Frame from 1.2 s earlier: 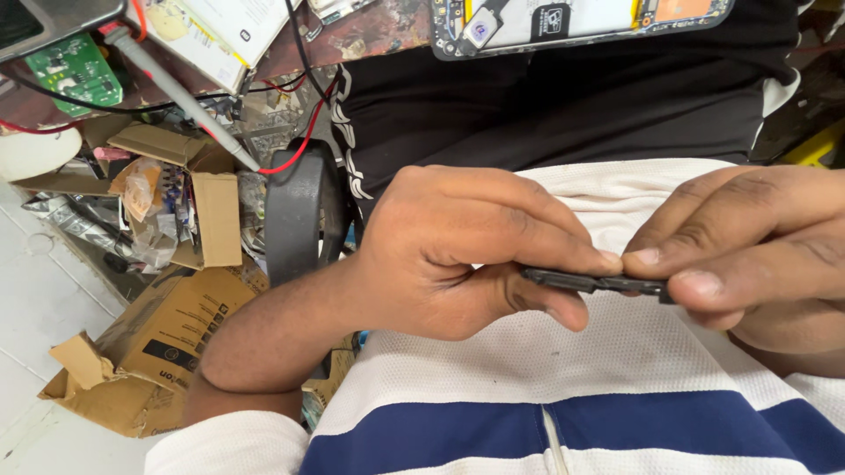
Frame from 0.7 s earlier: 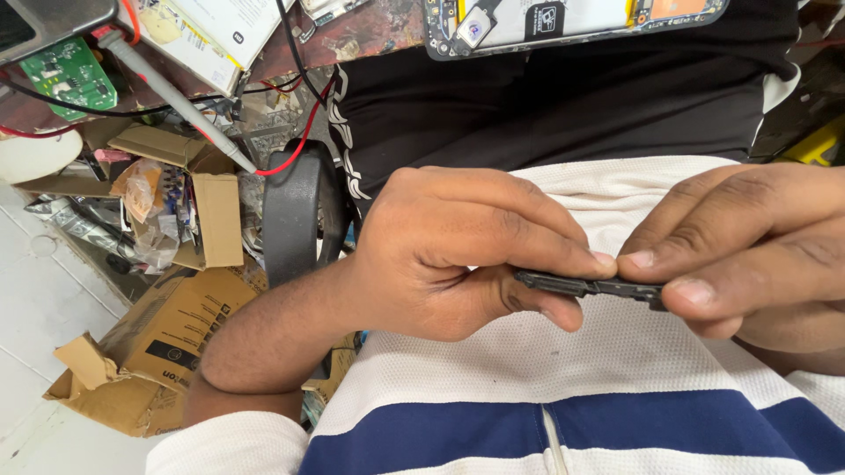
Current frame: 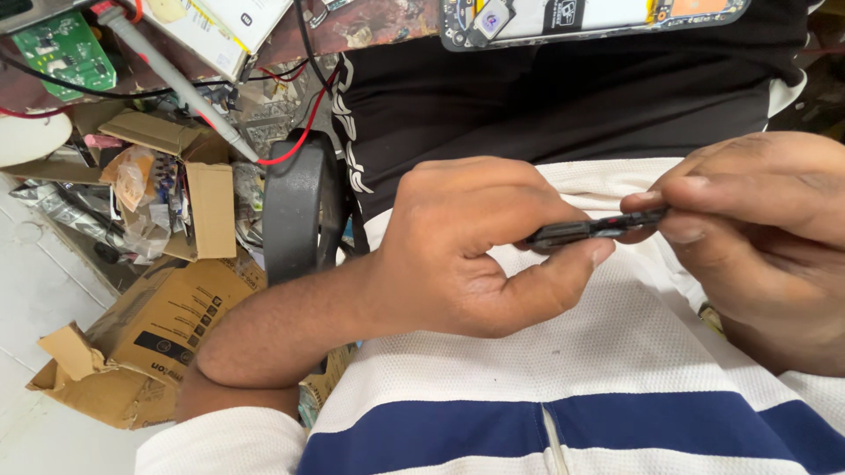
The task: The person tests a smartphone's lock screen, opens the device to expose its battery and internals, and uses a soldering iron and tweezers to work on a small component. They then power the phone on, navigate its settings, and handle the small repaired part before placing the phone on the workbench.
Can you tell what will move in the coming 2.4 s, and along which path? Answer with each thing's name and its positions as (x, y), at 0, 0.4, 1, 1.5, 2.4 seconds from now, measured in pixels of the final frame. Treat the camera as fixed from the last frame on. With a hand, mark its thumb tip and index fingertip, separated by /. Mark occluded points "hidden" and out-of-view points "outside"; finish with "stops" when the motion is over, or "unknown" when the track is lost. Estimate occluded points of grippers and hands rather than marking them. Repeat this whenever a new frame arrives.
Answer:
small black plastic phone part: (594, 228) (580, 205) (507, 107) (526, 72) (510, 3)
left hand: (602, 252)/(588, 232) (598, 218)/(590, 186) (504, 113)/(509, 103) (522, 108)/(542, 39) (513, 65)/(509, 90)
right hand: (672, 216)/(677, 186) (637, 181)/(649, 156) outside outside (572, 80)/(566, 38)

